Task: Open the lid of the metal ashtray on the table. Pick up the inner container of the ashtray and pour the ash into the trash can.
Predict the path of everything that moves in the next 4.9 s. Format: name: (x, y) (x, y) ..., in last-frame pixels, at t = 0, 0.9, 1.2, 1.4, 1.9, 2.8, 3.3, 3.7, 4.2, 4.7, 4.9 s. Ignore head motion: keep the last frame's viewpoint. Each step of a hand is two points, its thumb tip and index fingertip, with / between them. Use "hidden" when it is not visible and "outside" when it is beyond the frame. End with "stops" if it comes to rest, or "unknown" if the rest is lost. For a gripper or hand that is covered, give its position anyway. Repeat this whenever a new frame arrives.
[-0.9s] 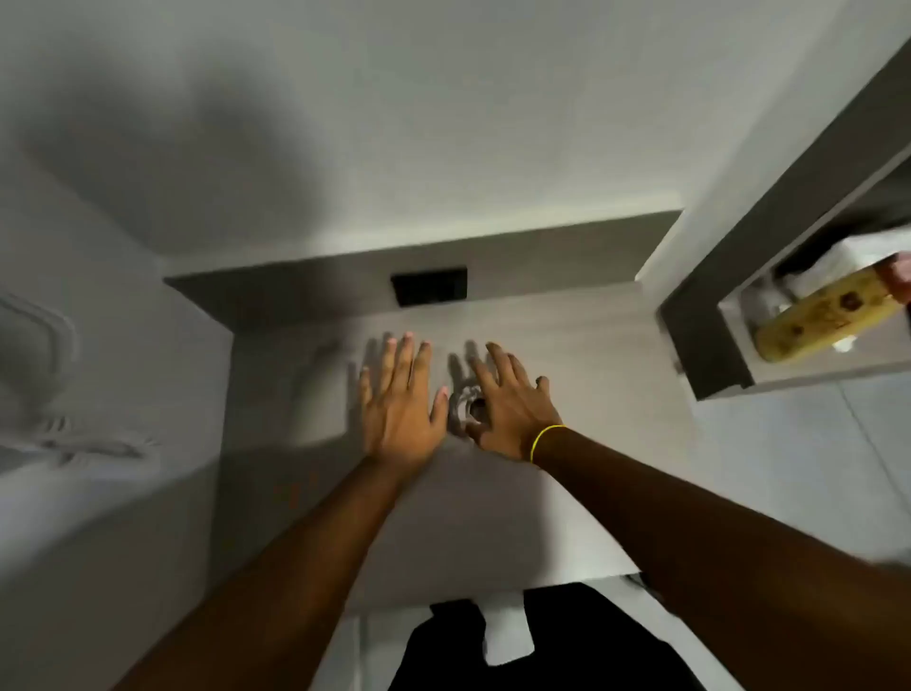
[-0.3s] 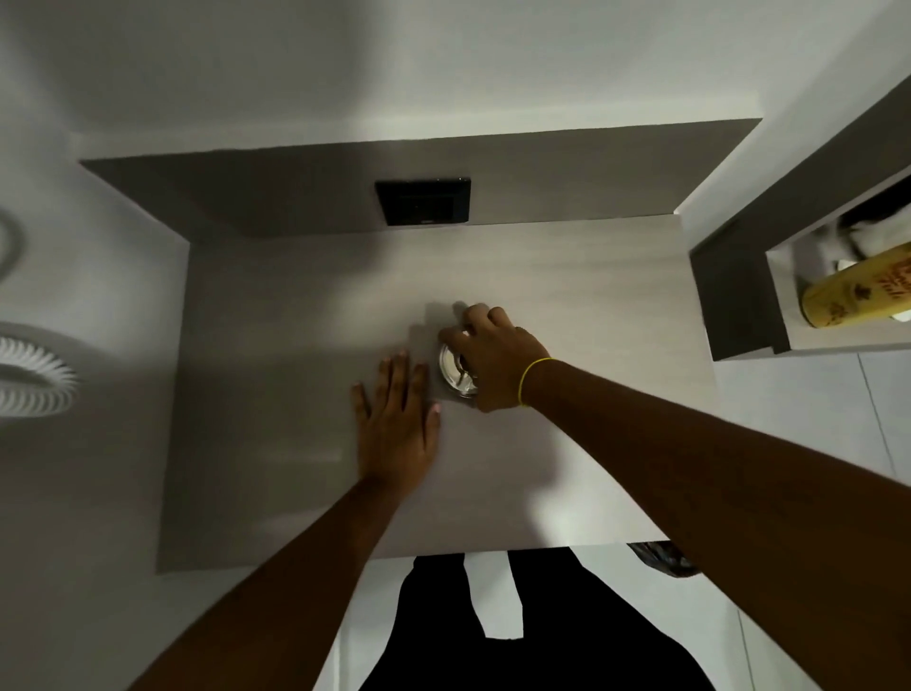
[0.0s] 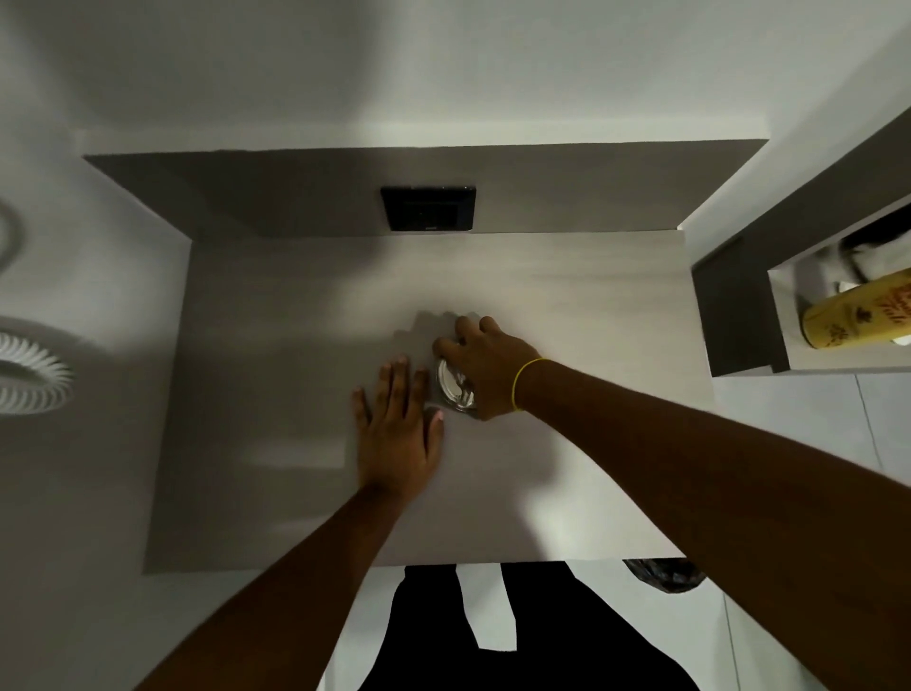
metal ashtray lid with center hole: (461, 382) (461, 376) (541, 369) (546, 372) (546, 367) (563, 374) stops
round metal ashtray container: hidden hidden (471, 372) (471, 372) (471, 372) (650, 424) (840, 573) (780, 555) (728, 540) (692, 529) (691, 529)
left hand: (435, 410)/(416, 372) (434, 410)/(414, 373) (436, 412)/(414, 371) (435, 411)/(414, 372) (435, 410)/(413, 370) (636, 569)/(671, 504) (653, 548)/(702, 509) (646, 547)/(701, 511) (667, 548)/(690, 501) (646, 542)/(693, 505) (666, 550)/(688, 505)
right hand: (475, 416)/(443, 347) (485, 413)/(440, 341) (540, 414)/(530, 327) (539, 419)/(537, 329) (526, 396)/(524, 327) (677, 440)/(688, 397) (857, 606)/(904, 587) (756, 592)/(776, 545) (706, 561)/(708, 516) (696, 552)/(694, 517) (695, 544)/(694, 519)

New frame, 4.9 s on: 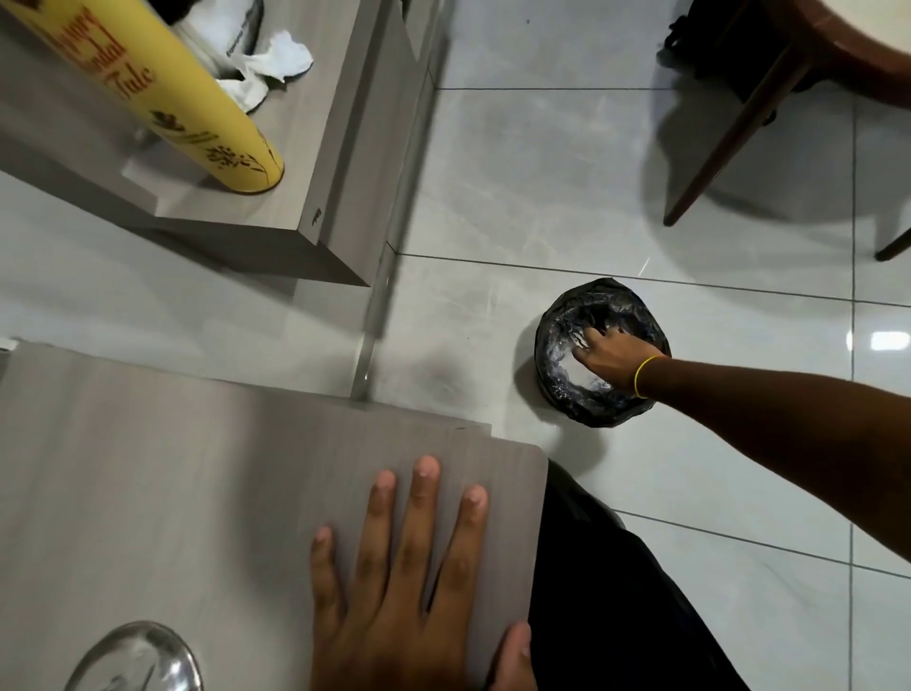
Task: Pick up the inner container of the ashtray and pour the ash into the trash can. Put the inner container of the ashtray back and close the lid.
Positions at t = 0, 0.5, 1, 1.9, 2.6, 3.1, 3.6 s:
metal ashtray lid with center hole: (137, 670) (137, 670) (137, 670) (137, 670) hidden hidden outside
round metal ashtray container: (587, 342) (617, 352) (556, 370) outside outside stops
left hand: (513, 602)/(455, 495) (518, 630)/(473, 485) (533, 651)/(480, 516) outside outside outside outside
right hand: (602, 351)/(573, 338) (629, 350)/(637, 317) (613, 384)/(593, 337) outside outside outside outside

